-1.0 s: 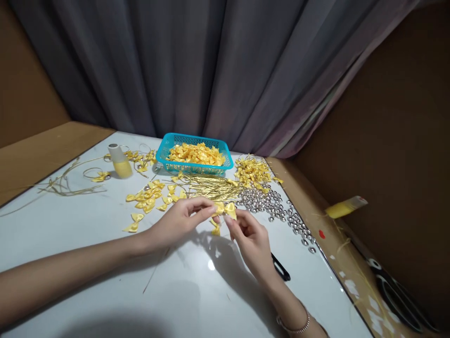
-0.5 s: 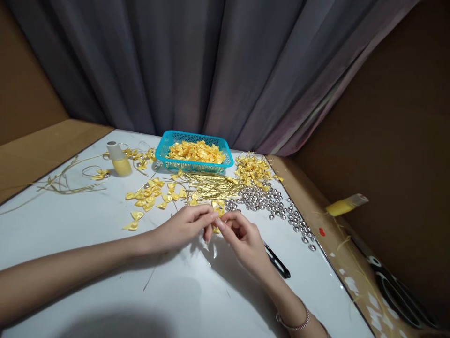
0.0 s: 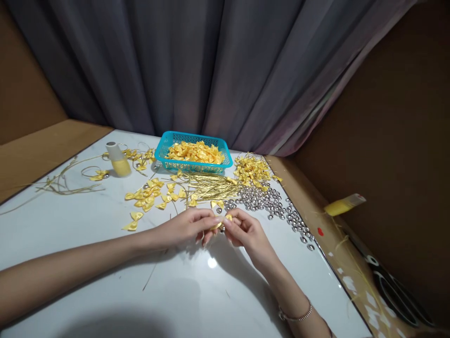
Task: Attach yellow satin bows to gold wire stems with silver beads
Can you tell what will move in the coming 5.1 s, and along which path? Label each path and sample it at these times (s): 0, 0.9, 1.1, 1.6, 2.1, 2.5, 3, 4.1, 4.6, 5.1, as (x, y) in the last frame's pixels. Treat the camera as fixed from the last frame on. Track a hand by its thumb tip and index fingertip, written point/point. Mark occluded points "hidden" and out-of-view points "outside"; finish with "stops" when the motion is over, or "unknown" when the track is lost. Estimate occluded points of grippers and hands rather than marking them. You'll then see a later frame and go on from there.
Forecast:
yellow satin bow: (223, 221) (216, 223) (212, 224) (216, 217) (218, 214) (219, 214) (220, 214) (220, 217) (220, 219) (224, 220)
left hand: (221, 219)/(213, 235) (220, 218)/(205, 226) (220, 218)/(202, 227) (220, 214)/(204, 230) (217, 214)/(207, 232) (218, 214)/(210, 233) (218, 215)/(208, 232) (217, 216)/(210, 236) stops
right hand: (224, 219)/(226, 225) (225, 235)/(212, 226) (223, 234)/(213, 224) (220, 222)/(218, 232) (223, 217)/(221, 233) (219, 230)/(217, 227) (222, 221)/(217, 236) (224, 229)/(219, 236) (224, 225)/(219, 237) (218, 225)/(222, 227)

